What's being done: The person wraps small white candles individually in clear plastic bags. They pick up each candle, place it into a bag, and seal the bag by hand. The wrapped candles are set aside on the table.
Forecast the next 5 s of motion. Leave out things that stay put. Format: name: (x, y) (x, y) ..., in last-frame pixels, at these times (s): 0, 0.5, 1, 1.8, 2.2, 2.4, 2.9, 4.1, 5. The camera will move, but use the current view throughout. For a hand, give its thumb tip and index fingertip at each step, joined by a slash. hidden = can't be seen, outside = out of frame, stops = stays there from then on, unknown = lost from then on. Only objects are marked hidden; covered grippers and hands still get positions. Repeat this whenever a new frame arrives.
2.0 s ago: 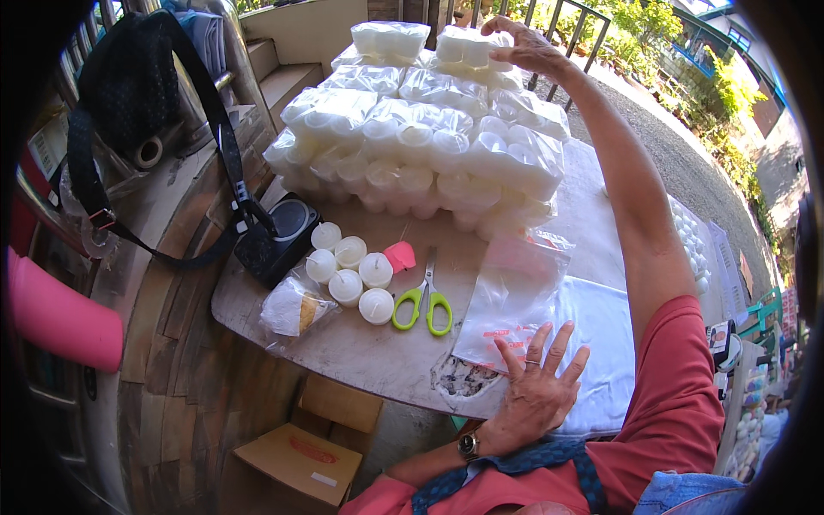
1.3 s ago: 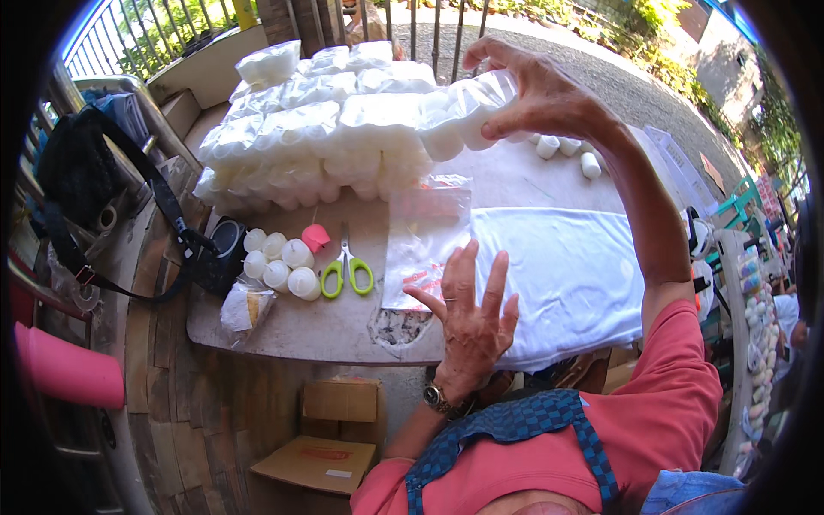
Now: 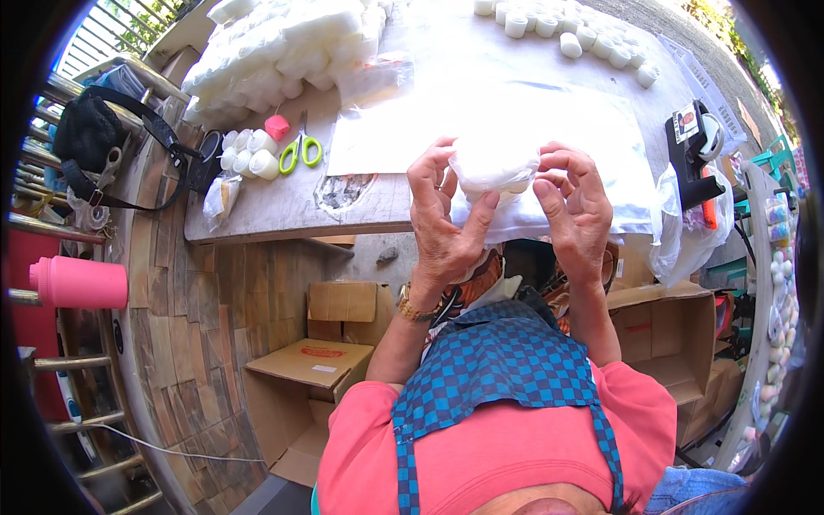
clear plastic pack of white candles: (494, 165) (514, 196) (530, 206) (544, 211) (530, 214) (523, 214) (518, 205) (501, 197) (513, 199)
left hand: (496, 196)/(448, 141) (524, 236)/(473, 174) (534, 245)/(515, 185) (535, 247)/(536, 202) (525, 239)/(523, 203) (519, 238)/(508, 211) (520, 240)/(497, 191) (492, 184)/(479, 156) (531, 242)/(512, 183)
right hand: (538, 178)/(545, 157) (554, 169)/(560, 159) (565, 195)/(565, 172) (568, 201)/(559, 176) (551, 227)/(536, 184) (546, 231)/(527, 184) (550, 229)/(542, 188) (541, 227)/(516, 185) (562, 187)/(559, 146)

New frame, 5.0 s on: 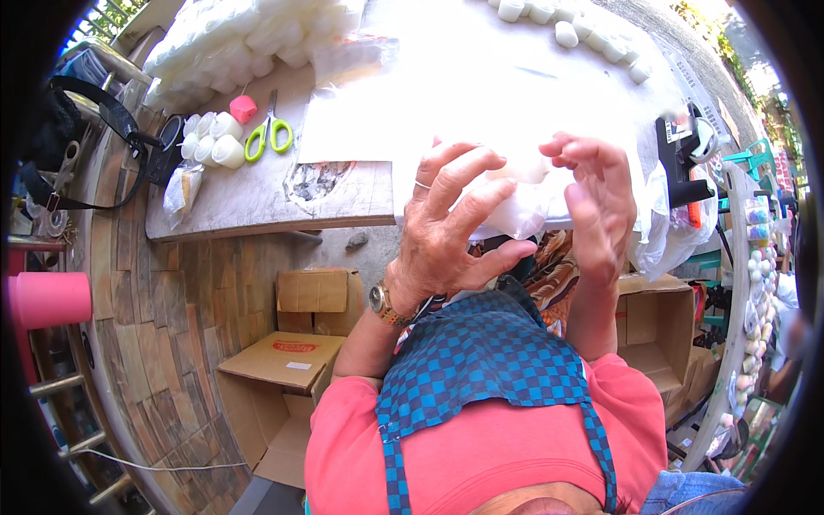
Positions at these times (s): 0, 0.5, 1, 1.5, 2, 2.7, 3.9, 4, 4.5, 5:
clear plastic pack of white candles: (512, 196) (523, 201) (506, 219) (511, 207) (511, 205) (510, 207) (512, 204) (515, 204) (498, 199) (462, 111)
left hand: (528, 242)/(515, 180) (526, 239)/(522, 206) (512, 240)/(513, 213) (502, 242)/(493, 197) (499, 242)/(487, 196) (489, 236)/(469, 192) (493, 239)/(479, 186) (493, 236)/(471, 179) (488, 222)/(445, 165) (429, 76)/(392, 54)
right hand: (568, 187)/(569, 143) (550, 96)/(541, 93) (576, 80)/(572, 85) (701, 235)/(700, 234) (654, 238)/(654, 233) (671, 239)/(679, 234) (669, 245)/(679, 242) (682, 248)/(687, 244) (685, 252)/(687, 248) (668, 253)/(671, 248)

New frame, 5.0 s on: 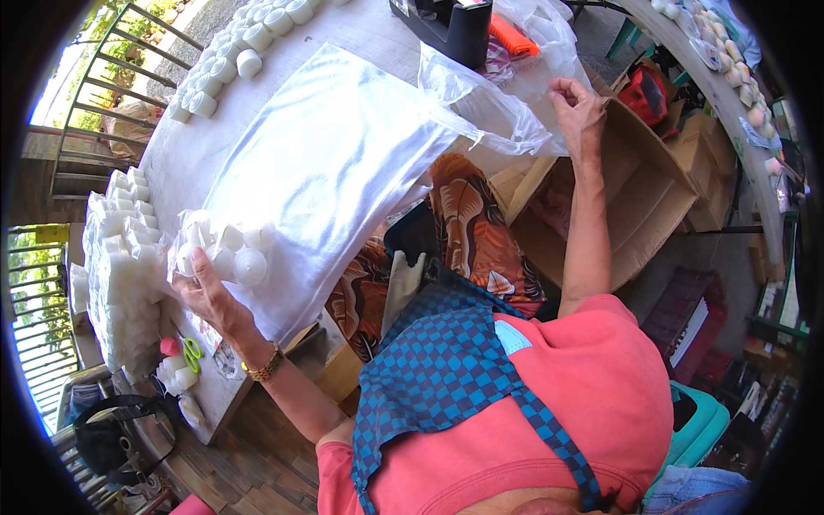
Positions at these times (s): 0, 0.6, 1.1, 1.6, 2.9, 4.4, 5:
white plastic carrier bag: (507, 97) (527, 92) (536, 98) (524, 97) (507, 98) (513, 110) (507, 112)
left hand: (195, 253)/(178, 252) (478, 111)/(515, 81) (492, 107)/(505, 91) (485, 140)/(492, 128) (487, 141)/(491, 125) (487, 143)/(489, 124) (487, 148)/(489, 123)
right hand: (551, 91)/(550, 83) (546, 90)/(543, 85) (568, 90)/(560, 86) (538, 101)/(537, 97) (514, 69)/(521, 69) (502, 59)/(503, 52) (498, 44)/(494, 31)

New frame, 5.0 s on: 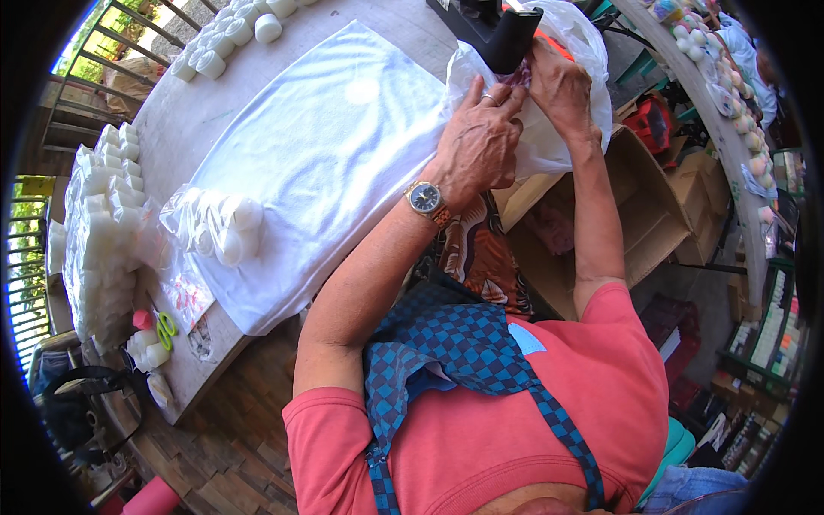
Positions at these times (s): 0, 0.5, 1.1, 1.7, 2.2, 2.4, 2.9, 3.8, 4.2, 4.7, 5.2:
white plastic carrier bag: (538, 126) (549, 117) (549, 118) (553, 120) (537, 119) (549, 105) (569, 115) (550, 124) (538, 112) (522, 131) (517, 127)
left hand: (501, 156)/(507, 131) (510, 155)/(528, 119) (500, 152)/(548, 117) (497, 153)/(535, 123) (496, 166)/(507, 160) (499, 166)/(521, 155) (546, 111)/(558, 106) (531, 165)/(524, 154) (499, 176)/(504, 171) (490, 193)/(497, 183) (487, 186)/(503, 181)
right hand: (530, 55)/(528, 42) (577, 89)/(565, 79) (573, 105)/(557, 97) (602, 91)/(597, 91) (542, 117)/(542, 115) (528, 138)/(527, 133) (565, 134)/(558, 123) (572, 108)/(569, 114) (521, 151)/(518, 142) (539, 119)/(540, 115) (531, 140)/(533, 126)

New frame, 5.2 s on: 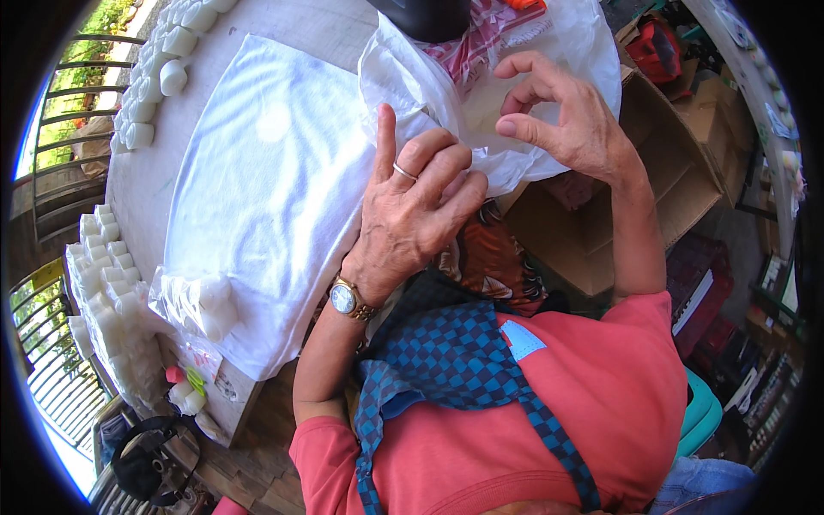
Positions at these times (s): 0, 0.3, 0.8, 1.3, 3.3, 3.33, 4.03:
white plastic carrier bag: (483, 103) (485, 96) (496, 102) (493, 92) (499, 104) stops
left hand: (457, 187)/(474, 182) (463, 183)/(478, 179) (464, 195)/(472, 185) (522, 180)/(535, 138) (541, 205)/(557, 165) (539, 204)/(555, 163) (540, 172)/(535, 149)
right hand: (505, 115)/(506, 92) (502, 149)/(502, 132) (552, 67)/(551, 63) (530, 85)/(530, 75) (526, 86)/(525, 80) (525, 84)/(526, 77) (527, 81)/(518, 68)

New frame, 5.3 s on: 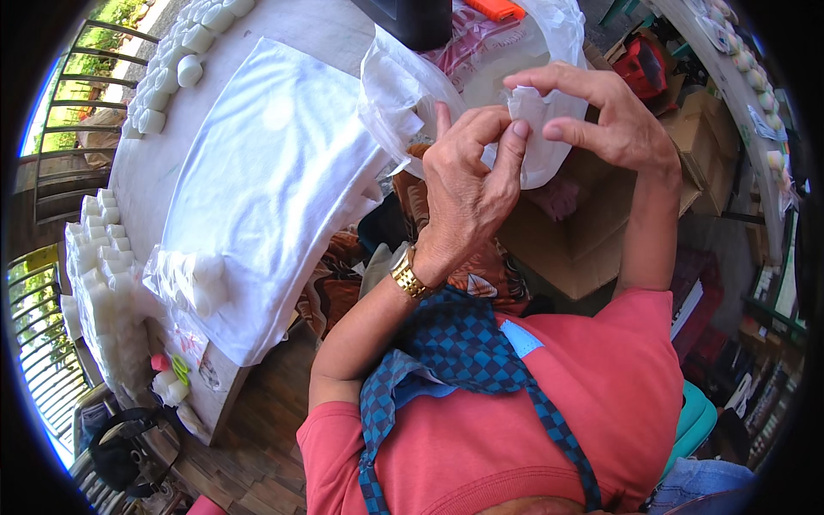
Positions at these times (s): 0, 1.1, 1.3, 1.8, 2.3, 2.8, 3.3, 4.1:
white plastic carrier bag: (483, 88) (501, 81) (494, 75) (492, 59) (496, 61) (528, 44) (506, 39) (415, 206)
black tape dispenser: (409, 18) (409, 18) (409, 18) (409, 18) (409, 18) outside outside (289, 131)
left hand: (524, 131)/(517, 131) (487, 173)/(509, 160) (482, 172)/(497, 162) (474, 182)/(495, 157) (373, 210)/(376, 182) (390, 35)/(376, 28) (349, 26)/(346, 18) (235, 269)/(225, 265)
right hand: (548, 120)/(531, 103) (594, 64)/(582, 61) (579, 64)/(565, 57) (596, 30)/(596, 19) (456, 45)/(466, 22) (394, 3)/outside (409, 11)/outside (402, 234)/(397, 225)

